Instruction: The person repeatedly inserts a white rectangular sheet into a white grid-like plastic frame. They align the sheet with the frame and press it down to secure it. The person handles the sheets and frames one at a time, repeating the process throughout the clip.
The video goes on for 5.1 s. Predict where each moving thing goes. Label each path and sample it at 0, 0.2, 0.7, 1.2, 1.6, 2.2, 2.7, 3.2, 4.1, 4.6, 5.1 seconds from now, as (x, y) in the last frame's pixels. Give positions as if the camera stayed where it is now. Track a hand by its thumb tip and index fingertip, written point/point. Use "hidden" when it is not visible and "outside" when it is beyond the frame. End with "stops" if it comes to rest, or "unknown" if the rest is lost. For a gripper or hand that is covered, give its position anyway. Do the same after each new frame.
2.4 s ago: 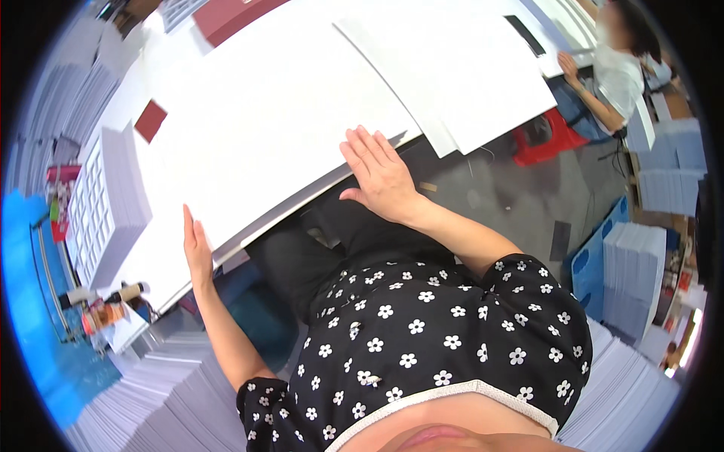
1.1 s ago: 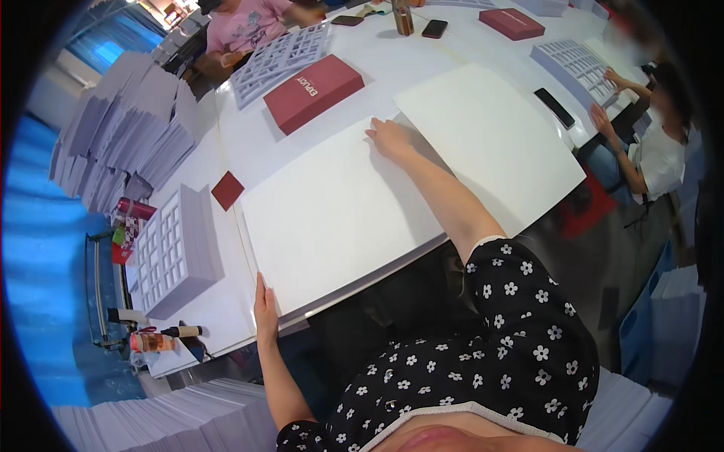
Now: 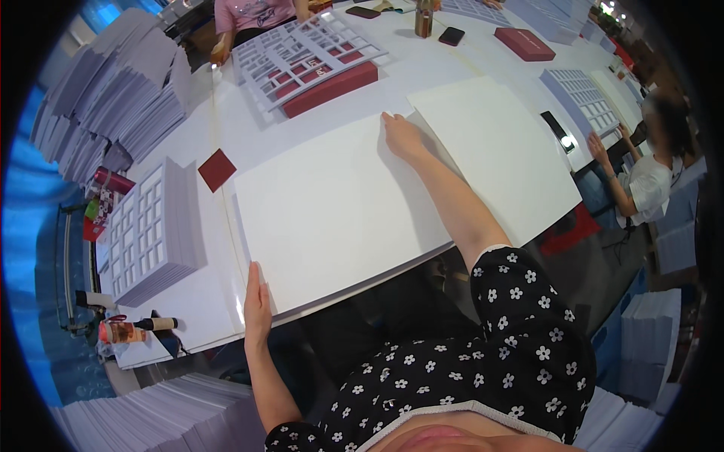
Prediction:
white rectangular sheet: (334, 215) (336, 214) (338, 201) (332, 201) (328, 211) (339, 213) stops
white grid frame: (308, 59) (308, 59) (308, 59) (308, 59) (308, 59) (308, 59) (308, 59) (311, 77) (289, 109) (306, 241) (313, 231)
right hand: (392, 127)/(386, 116) (385, 129)/(380, 119) (331, 157)/(335, 128) (253, 198)/(248, 174) (276, 266)/(255, 235) (352, 321)/(340, 276) (440, 228)/(449, 196) (360, 106)/(329, 83) (361, 153)/(331, 111) (407, 272)/(372, 226) (387, 277)/(359, 229)

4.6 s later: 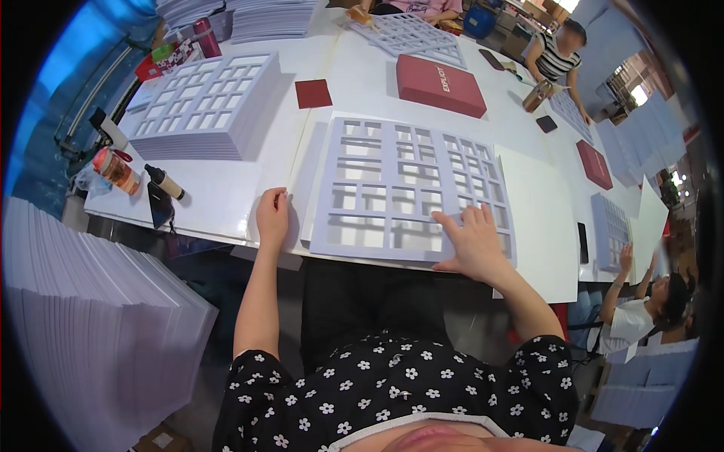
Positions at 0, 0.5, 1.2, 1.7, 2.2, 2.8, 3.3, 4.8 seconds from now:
white rectangular sheet: (541, 220) (541, 220) (541, 220) (541, 220) (541, 220) (536, 232) (535, 233) (557, 252)
white grid frame: (409, 186) (407, 184) (437, 200) (445, 193) (449, 201) stops
left hand: (282, 195)/(283, 190) (278, 194)/(281, 189) (294, 235)/(284, 219) (289, 238)/(280, 228) (245, 206)/(248, 198) (263, 196)/(251, 185) (261, 197)/(251, 185) (268, 198)/(255, 187)
right hand: (440, 267)/(439, 214) (417, 264)/(421, 212) (477, 270)/(486, 258) (478, 267)/(486, 268) (497, 258)/(513, 254) (494, 262)/(504, 266) (499, 264)/(506, 263) (524, 303)/(529, 297)

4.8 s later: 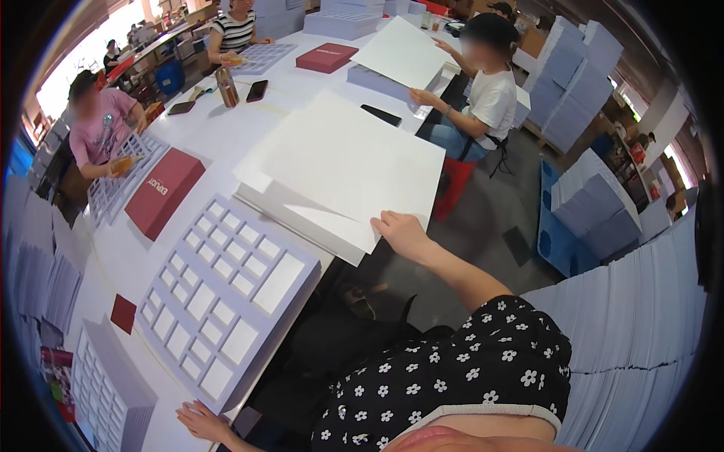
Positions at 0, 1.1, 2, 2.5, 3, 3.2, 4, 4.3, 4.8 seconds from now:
white rectangular sheet: (356, 162) (249, 156) (199, 296) (204, 294) (204, 292) (202, 293) (206, 305) stops
left hand: (194, 403)/(182, 406) (152, 434)/(148, 420) (177, 405)/(160, 394) (180, 393)/(164, 382) (178, 389)/(161, 379) (177, 388)/(161, 379) (183, 384)/(169, 376) (185, 382)/(170, 374) (187, 380)/(170, 372)
right hand: (383, 229)/(379, 222) (351, 212)/(341, 208) (300, 248)/(291, 230) (305, 257)/(290, 238) (305, 257)/(291, 240) (304, 258)/(291, 241) (316, 307)/(284, 292) (314, 315)/(282, 293) (299, 343)/(263, 335)

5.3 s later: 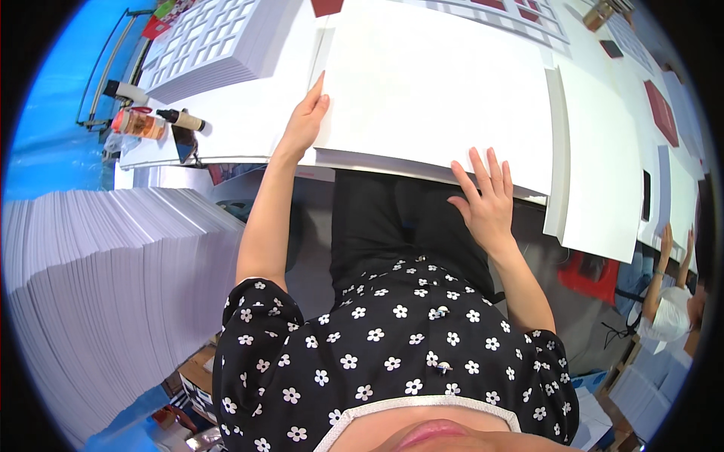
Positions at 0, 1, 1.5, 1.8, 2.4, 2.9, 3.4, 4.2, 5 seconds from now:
left hand: (327, 94)/(326, 76) (318, 100)/(316, 82) (314, 99)/(310, 80) (317, 99)/(313, 78) (323, 102)/(324, 79) (322, 103)/(323, 81) (319, 100)/(319, 78) (337, 110)/(329, 83) (351, 119)/(335, 85)
right hand: (456, 200)/(454, 163) (444, 203)/(454, 160) (501, 141)/(524, 124) (507, 72)/(531, 71) (517, 66)/(525, 76) (515, 59)/(517, 53) (500, 48)/(519, 42) (504, 55)/(527, 47) (349, 42)/(353, 18)

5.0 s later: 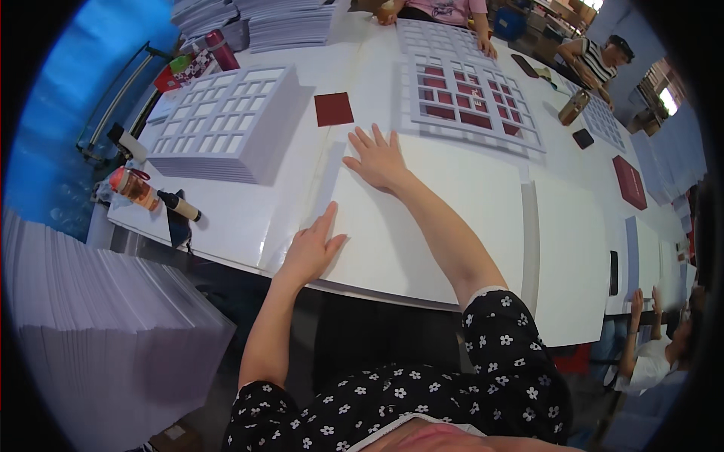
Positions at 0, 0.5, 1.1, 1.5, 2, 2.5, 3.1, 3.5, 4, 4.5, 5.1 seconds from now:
left hand: (342, 237)/(331, 203) (337, 236)/(326, 204) (335, 223)/(327, 189) (332, 219)/(321, 187) (289, 212)/(278, 189) (299, 217)/(288, 200) (292, 211)/(282, 197) (301, 213)/(291, 197) (284, 210)/(276, 197) (296, 207)/(286, 193) (295, 202)/(287, 186)
right hand: (346, 159)/(353, 133) (329, 177)/(343, 145) (459, 172)/(482, 153) (454, 298)/(477, 259) (411, 290)/(437, 243) (557, 280)/(574, 277) (558, 276)/(574, 273) (561, 281)/(577, 278) (554, 269)/(560, 271) (550, 281)/(567, 280) (548, 281)/(562, 282)

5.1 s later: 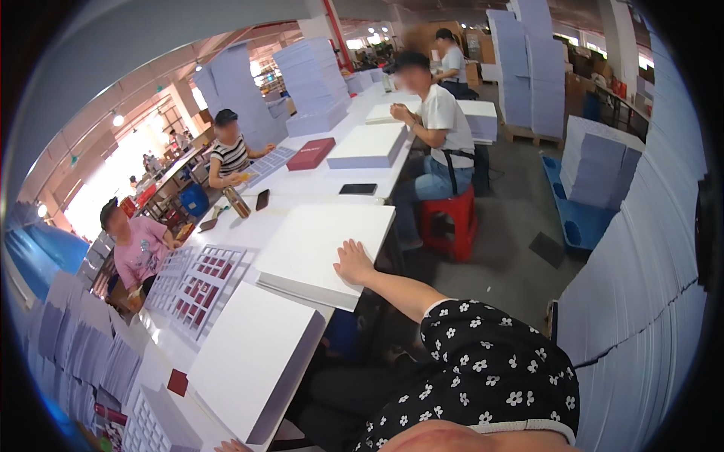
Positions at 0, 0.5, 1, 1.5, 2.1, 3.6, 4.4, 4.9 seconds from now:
white grid frame: (204, 288) (204, 288) (204, 288) (204, 288) (204, 288) (203, 325) (231, 368) (242, 348)
left hand: (233, 444)/(221, 443) (239, 443)/(230, 446) outside (240, 451)/outside (242, 451)/outside (240, 444)/(224, 447) (237, 439)/(224, 442) outside/(228, 447)
right hand: (335, 265)/(342, 249) (321, 265)/(325, 248) (299, 266)/(304, 249) unknown

